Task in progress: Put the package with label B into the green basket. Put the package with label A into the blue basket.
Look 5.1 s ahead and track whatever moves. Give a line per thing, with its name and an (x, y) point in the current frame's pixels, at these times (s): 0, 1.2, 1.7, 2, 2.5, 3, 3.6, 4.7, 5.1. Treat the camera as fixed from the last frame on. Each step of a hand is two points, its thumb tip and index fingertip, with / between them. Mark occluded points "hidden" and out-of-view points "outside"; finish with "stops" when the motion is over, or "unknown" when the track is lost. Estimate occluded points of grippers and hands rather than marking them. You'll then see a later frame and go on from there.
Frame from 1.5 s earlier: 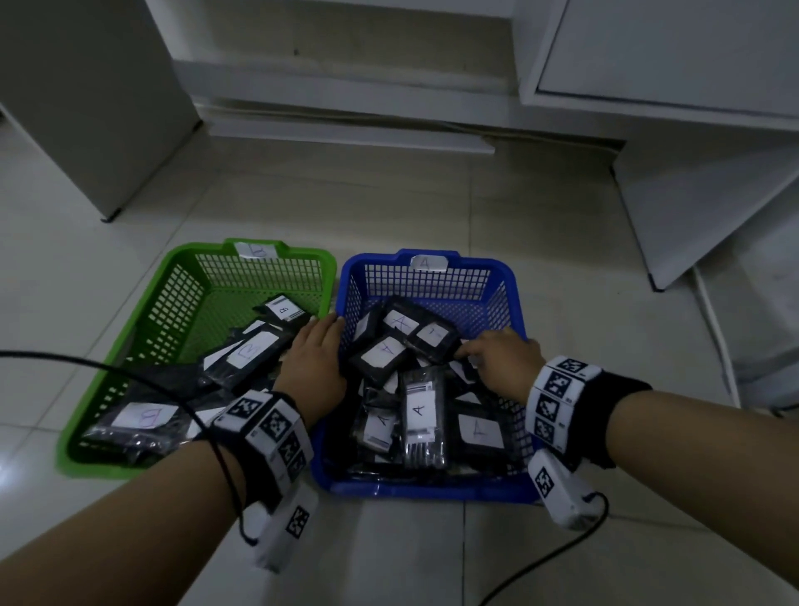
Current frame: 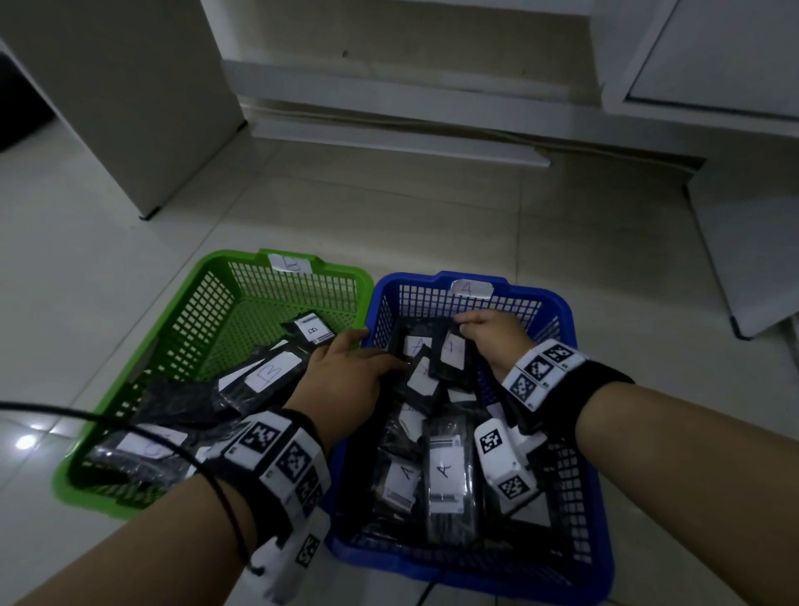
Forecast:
small black package labeled A: hidden (432, 362) (432, 362) (432, 362) (433, 362) (448, 376) (501, 337) (507, 351) (504, 352)
black wrapped package labeled A: (453, 351) (463, 322) (448, 325) (441, 323) stops
black package with white label: (421, 379) (420, 296) (431, 322) hidden hidden hidden (441, 359) hidden hidden
left hand: (382, 374)/(411, 352) (393, 311)/(404, 290) (408, 313)/(419, 310) (411, 324)/(426, 325) (411, 354)/(434, 334) (423, 361)/(436, 346) (419, 356)/(434, 336) (482, 378)/(508, 353) (478, 387)/(499, 363)
right hand: (457, 330)/(446, 322) (487, 330)/(484, 319) (481, 301)/(465, 322) (471, 333)/(461, 319) (407, 381)/(424, 346) (429, 370)/(443, 366) (513, 350)/(509, 328) (526, 376)/(525, 375) (518, 372)/(512, 336)

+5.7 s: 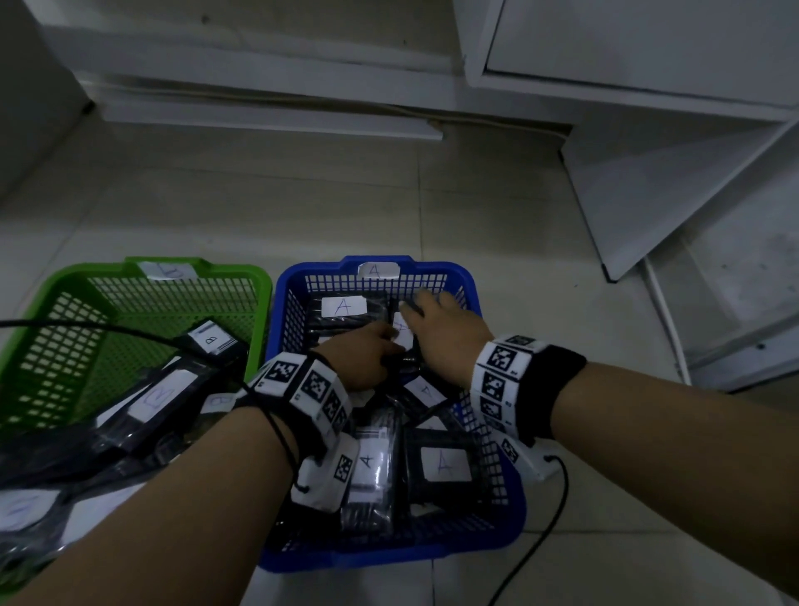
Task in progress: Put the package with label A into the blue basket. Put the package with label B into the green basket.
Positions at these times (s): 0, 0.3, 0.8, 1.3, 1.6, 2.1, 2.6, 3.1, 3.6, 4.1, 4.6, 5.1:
black barcode package labeled A: (424, 391) (424, 391) (424, 391) (424, 391) (424, 391) (424, 391) (424, 391) (424, 391) (413, 395) (413, 326) hidden hidden
narrow black package labeled A: hidden (416, 310) (418, 311) (427, 301) (430, 306) (427, 310) (426, 311) (430, 322) stops
shiny wrapped package labeled A: hidden hidden hidden hidden hidden hidden hidden hidden (350, 400) (337, 354) (340, 322) (351, 340)
left hand: (387, 368)/(406, 346) (388, 370)/(410, 348) (392, 375)/(417, 357) (390, 378)/(412, 360) (389, 380)/(410, 361) (393, 383)/(417, 375) (391, 383)/(408, 368) (382, 376)/(394, 370) (361, 391)/(368, 352) (333, 337)/(338, 319) (332, 318)/(321, 289) (329, 340)/(347, 335)
right hand: (424, 340)/(406, 299) (423, 348)/(409, 313) (427, 345)/(410, 321) (435, 331)/(426, 308) (444, 330)/(428, 311) (438, 337)/(421, 320) (439, 336)/(424, 320) (432, 362)/(410, 342) (427, 402)/(409, 369) (430, 296)/(407, 286) (387, 334)/(379, 313) (375, 339)/(374, 343)

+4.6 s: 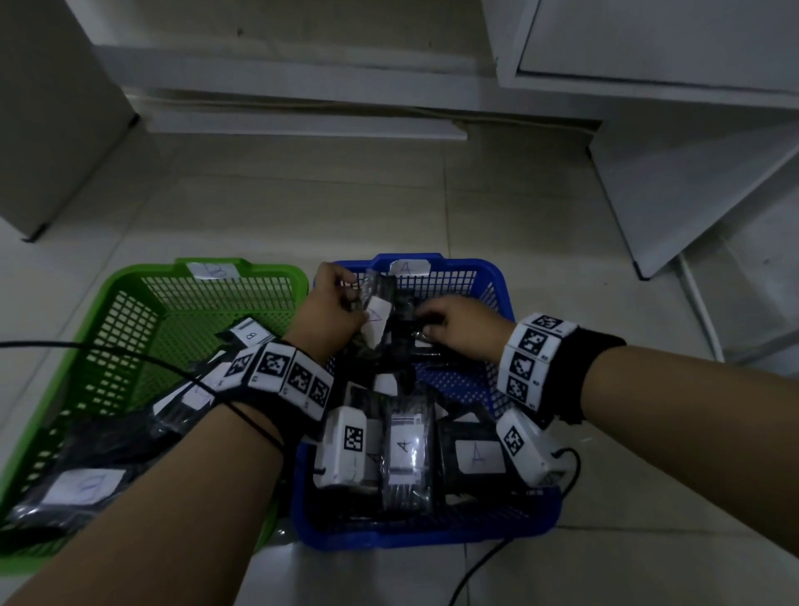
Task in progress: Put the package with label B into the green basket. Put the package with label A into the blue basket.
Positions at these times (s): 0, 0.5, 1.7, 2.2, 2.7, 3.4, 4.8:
shiny wrapped package labeled A: (376, 317) (385, 335) (374, 346) stops
black plastic package labeled A: hidden hidden (384, 385) (371, 379) (380, 369) (386, 380) (412, 369)
left hand: (366, 315)/(356, 287) (363, 335)/(380, 331) (375, 383)/(356, 371) (369, 393)/(361, 375) (361, 398)/(353, 384) (362, 397)/(357, 382) (368, 400)/(366, 374)
right hand: (419, 330)/(410, 310) (407, 335)/(406, 339) (433, 400)/(423, 388) (391, 380)/(375, 371) (393, 385)/(392, 372) (405, 374)/(376, 374) (426, 368)/(435, 364)

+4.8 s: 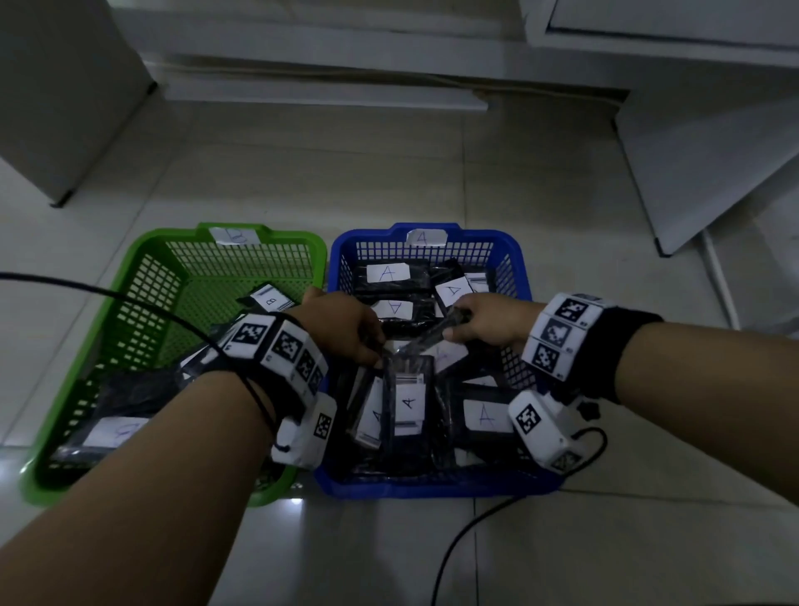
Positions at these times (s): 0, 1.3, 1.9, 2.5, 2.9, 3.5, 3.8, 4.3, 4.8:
long shiny package labeled A: (408, 406) (423, 375) (431, 341) (413, 363) (415, 341) (417, 325) (417, 325) (416, 320) (411, 316)
wide black package labeled A: (486, 416) (486, 416) (486, 416) (467, 376) (469, 368) (464, 376) (460, 363) hidden hidden
black plastic package labeled A: (428, 336) (417, 296) (414, 282) (400, 287) stops
left hand: (386, 363)/(383, 339) (417, 320)/(416, 293) (395, 285)/(413, 260) (410, 345)/(411, 323) (403, 375)/(408, 311) (390, 383)/(408, 299) (404, 369)/(406, 293) (390, 342)/(408, 288) (385, 353)/(395, 294)
right hand: (442, 335)/(450, 332) (439, 357)/(445, 340) (457, 341)/(454, 335) (461, 388)/(459, 364) (472, 395)/(454, 351) (467, 404)/(449, 350) (476, 392)/(454, 348) (463, 378)/(467, 354) (462, 355)/(453, 330)

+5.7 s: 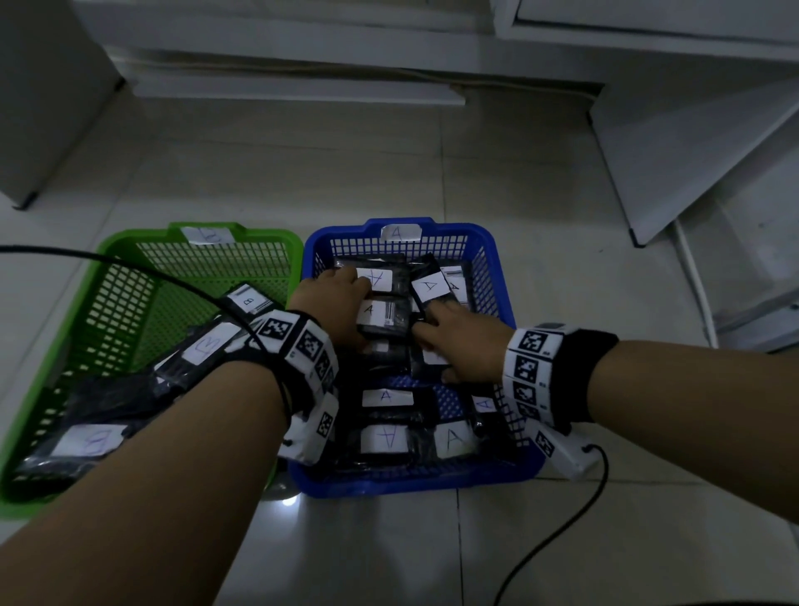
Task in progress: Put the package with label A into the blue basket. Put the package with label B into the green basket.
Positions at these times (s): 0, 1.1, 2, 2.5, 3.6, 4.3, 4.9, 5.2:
long shiny package labeled A: (381, 315) hidden (361, 322) stops
clear-wrapped package labeled A: (378, 354) (378, 354) (378, 354) (378, 354) (378, 354) (361, 353) (345, 377) (361, 375)
small dark package labeled A: (483, 411) (483, 411) (458, 409) (451, 400) (436, 408) (431, 414) (428, 411) (447, 392)
left hand: (369, 347)/(365, 294) (393, 365)/(400, 357) (367, 425)/(370, 387) (362, 420)/(375, 371) (330, 388)/(337, 371) (348, 399)/(334, 351) (347, 353)/(358, 322) (374, 351)/(375, 323)
right hand: (445, 386)/(425, 345) (453, 308)/(441, 289) (470, 440)/(447, 395) (472, 409)/(457, 397) (447, 440)/(409, 386) (439, 435)/(410, 382) (434, 437)/(403, 384) (460, 412)/(426, 373)

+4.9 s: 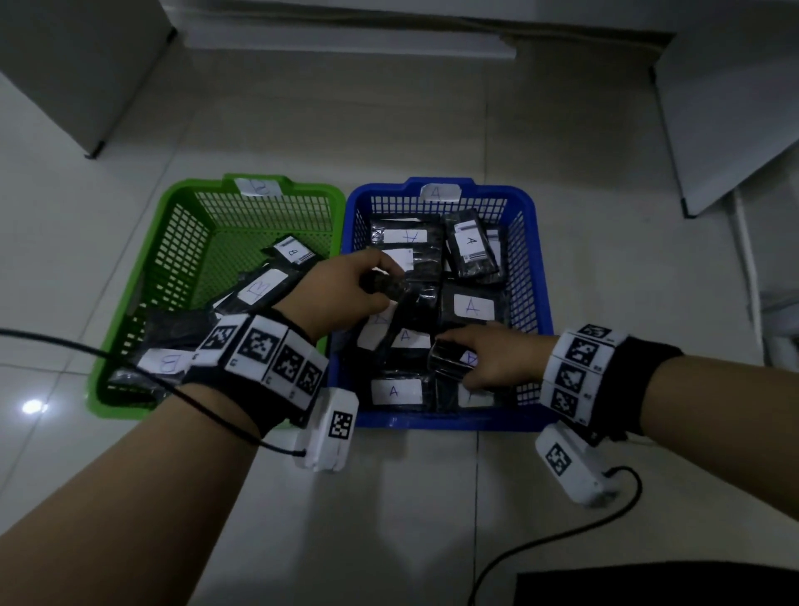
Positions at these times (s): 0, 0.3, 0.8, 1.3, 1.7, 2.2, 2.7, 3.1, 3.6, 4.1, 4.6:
black barcode package labeled A: (469, 244) (469, 244) (469, 244) (469, 244) (469, 244) (469, 244) (469, 244) (469, 244) (466, 242) (478, 280) (473, 321)
clear-wrapped package labeled A: (385, 320) (397, 321) (406, 324) (399, 322) (399, 322) (404, 319) (402, 320) (403, 322) hidden hidden hidden
small dark package labeled A: (457, 360) (476, 344) stops
left hand: (386, 301)/(397, 274) (410, 302)/(412, 277) (403, 318)/(418, 313) (391, 287)/(400, 276) (377, 289)/(395, 278) (382, 336)/(393, 333) (379, 325)/(392, 328) (397, 330)/(414, 314) (429, 337)/(448, 314) (418, 302)/(432, 294) (437, 346)/(449, 294)
right hand: (460, 385)/(434, 337) (486, 365)/(456, 328) (478, 356)/(464, 336) (464, 328)/(437, 296) (461, 314)/(445, 299) (430, 328)/(425, 307) (449, 320)/(425, 317) (473, 312)/(447, 306) (467, 264)/(460, 255) (501, 280)/(496, 257) (495, 330)/(479, 312)

